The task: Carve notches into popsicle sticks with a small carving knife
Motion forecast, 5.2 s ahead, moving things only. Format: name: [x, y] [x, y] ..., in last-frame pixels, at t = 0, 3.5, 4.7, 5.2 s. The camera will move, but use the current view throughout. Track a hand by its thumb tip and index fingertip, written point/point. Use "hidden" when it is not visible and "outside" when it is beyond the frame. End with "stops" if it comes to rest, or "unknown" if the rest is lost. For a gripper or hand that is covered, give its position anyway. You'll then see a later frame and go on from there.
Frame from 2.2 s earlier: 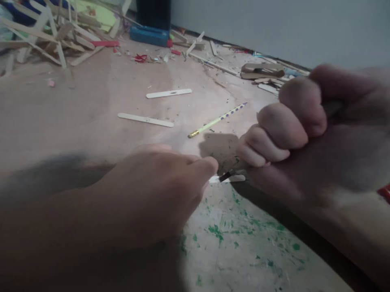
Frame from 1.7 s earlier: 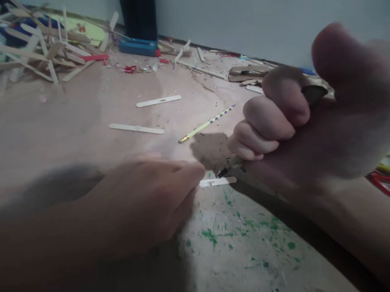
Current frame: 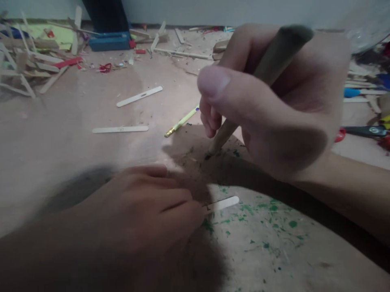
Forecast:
wooden popsicle stick: [210, 208] [216, 216] [218, 204] [217, 204]
left hand: [189, 211]/[183, 236] [193, 210]/[201, 223] [200, 192]/[207, 205] [198, 189]/[202, 206]

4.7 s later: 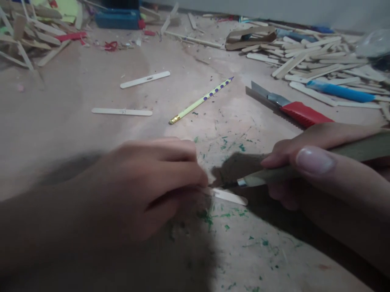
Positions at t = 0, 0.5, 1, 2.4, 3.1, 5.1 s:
small carving knife with wooden handle: [299, 166] [292, 166] [285, 167] [296, 164] [274, 171] [254, 140]
wooden popsicle stick: [218, 194] [217, 194] [215, 194] [217, 185] [212, 182] [211, 180]
left hand: [201, 180]/[206, 195] [199, 177]/[200, 196] [181, 171]/[196, 197] [198, 166]/[196, 192] [192, 166]/[193, 186] [182, 165]/[194, 189]

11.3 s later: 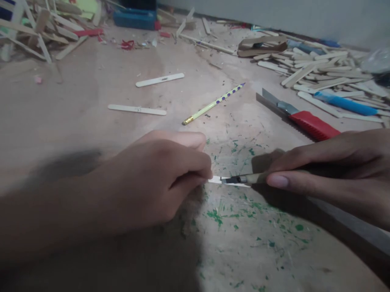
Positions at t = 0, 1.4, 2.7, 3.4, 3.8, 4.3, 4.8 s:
left hand: [222, 181]/[226, 177] [196, 168]/[202, 193] [195, 165]/[198, 191] [196, 165]/[197, 192] [195, 165]/[196, 192] [196, 168]/[191, 198] [184, 185]/[184, 208]
right hand: [257, 174]/[258, 188] [252, 174]/[254, 184] [268, 175]/[251, 175] [260, 179]/[245, 174] [256, 176]/[247, 173] [260, 175]/[247, 169] [258, 175]/[248, 171]

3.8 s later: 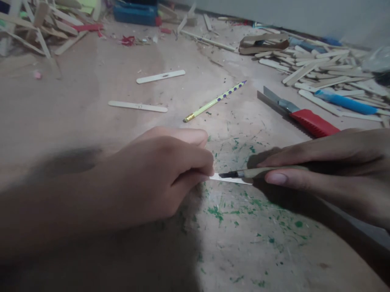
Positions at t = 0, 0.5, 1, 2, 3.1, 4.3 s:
wooden popsicle stick: [222, 178] [221, 178] [223, 178] [230, 181] [226, 180] [223, 179]
left hand: [196, 162]/[197, 189] [197, 165]/[192, 194] [185, 182]/[185, 204] [199, 202]/[173, 218] [197, 201]/[181, 207] [194, 204]/[184, 201]
right hand: [256, 173]/[247, 171] [261, 172]/[248, 167] [259, 172]/[249, 168] [259, 193]/[260, 172] [270, 175]/[252, 174] [267, 172]/[252, 172]

